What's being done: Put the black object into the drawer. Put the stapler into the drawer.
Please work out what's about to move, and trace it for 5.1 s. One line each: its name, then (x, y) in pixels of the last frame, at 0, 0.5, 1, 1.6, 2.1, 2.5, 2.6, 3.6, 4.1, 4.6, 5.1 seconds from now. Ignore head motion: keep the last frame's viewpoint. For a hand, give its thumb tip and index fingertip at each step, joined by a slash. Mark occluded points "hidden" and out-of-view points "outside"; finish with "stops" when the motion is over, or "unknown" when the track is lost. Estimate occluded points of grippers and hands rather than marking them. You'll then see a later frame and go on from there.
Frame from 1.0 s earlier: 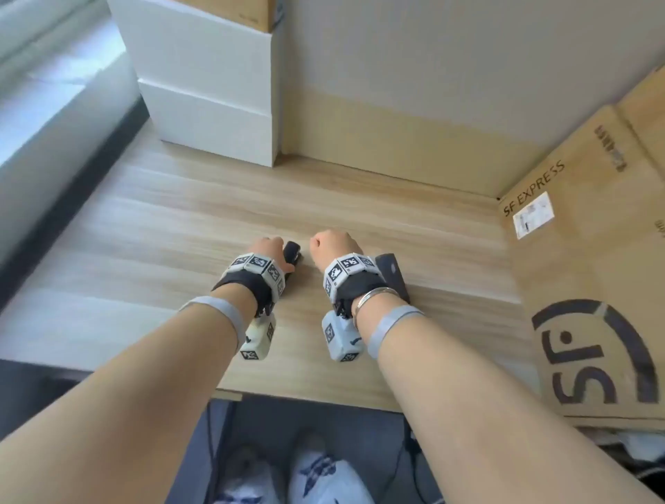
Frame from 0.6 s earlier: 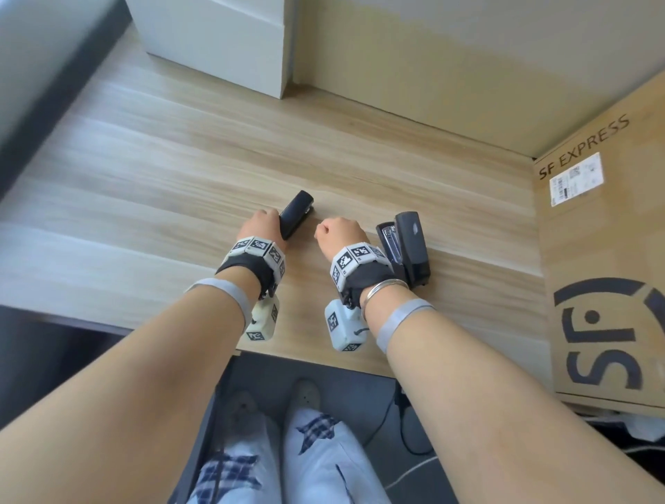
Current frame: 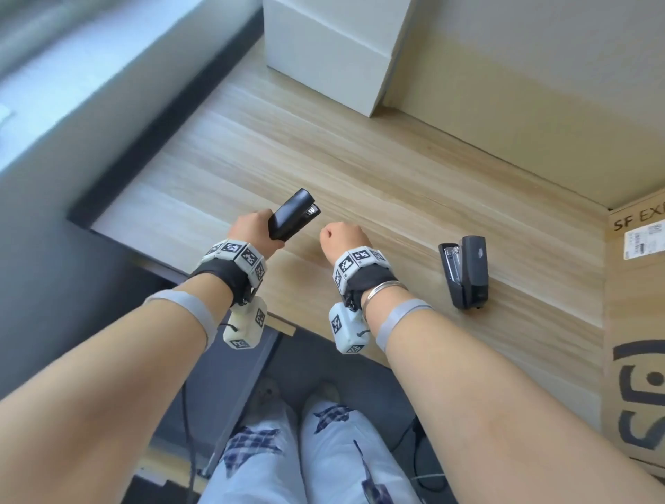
small glossy black stapler-like object: (292, 215) (135, 279) (144, 337) (180, 333) (186, 332) stops
large dark grey stapler: (465, 272) (465, 272) (465, 272) (465, 272) (465, 272) (465, 272) (465, 272) (459, 260) (455, 258) (390, 242) (231, 291)
left hand: (281, 242)/(269, 227) (128, 312)/(112, 303) (139, 365)/(127, 356) (171, 355)/(166, 344) (180, 354)/(168, 340) (176, 335)/(177, 335) (182, 324)/(182, 325) (366, 261)/(371, 263) (375, 257)/(376, 259) (323, 259)/(330, 261) (181, 307)/(193, 305)
right hand: (333, 231)/(327, 246) (210, 269)/(218, 283) (180, 314)/(185, 326) (212, 322)/(213, 335) (212, 320)/(212, 334) (208, 315)/(211, 327) (216, 307)/(218, 318) (461, 274)/(477, 262) (454, 281)/(472, 262) (385, 266)/(405, 241) (232, 318)/(251, 283)

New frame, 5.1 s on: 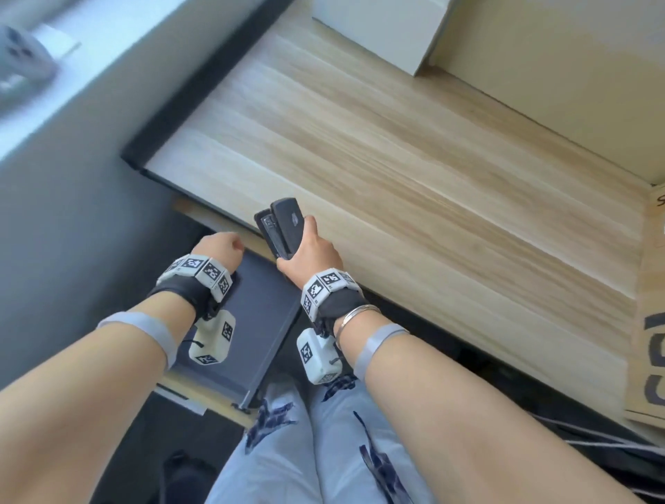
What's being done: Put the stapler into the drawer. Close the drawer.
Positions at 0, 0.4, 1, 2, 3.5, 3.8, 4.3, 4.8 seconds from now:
large dark grey stapler: (283, 231) (239, 290) (262, 293) (239, 303) hidden hidden hidden hidden
grey drawer with wooden front: (244, 327) (244, 327) (244, 327) (211, 328) (241, 277) (246, 265) (250, 250) (250, 244)
left hand: (232, 246)/(240, 248) (188, 299)/(199, 298) (196, 310)/(205, 309) (131, 361)/(138, 355) (214, 272)/(190, 279) (219, 247)/(226, 261) (233, 230)/(237, 241) (240, 244)/(236, 250)
right hand: (283, 256)/(300, 226) (240, 313)/(254, 284) (251, 308)/(275, 295) (243, 263)/(239, 269) (309, 215)/(309, 218) stops

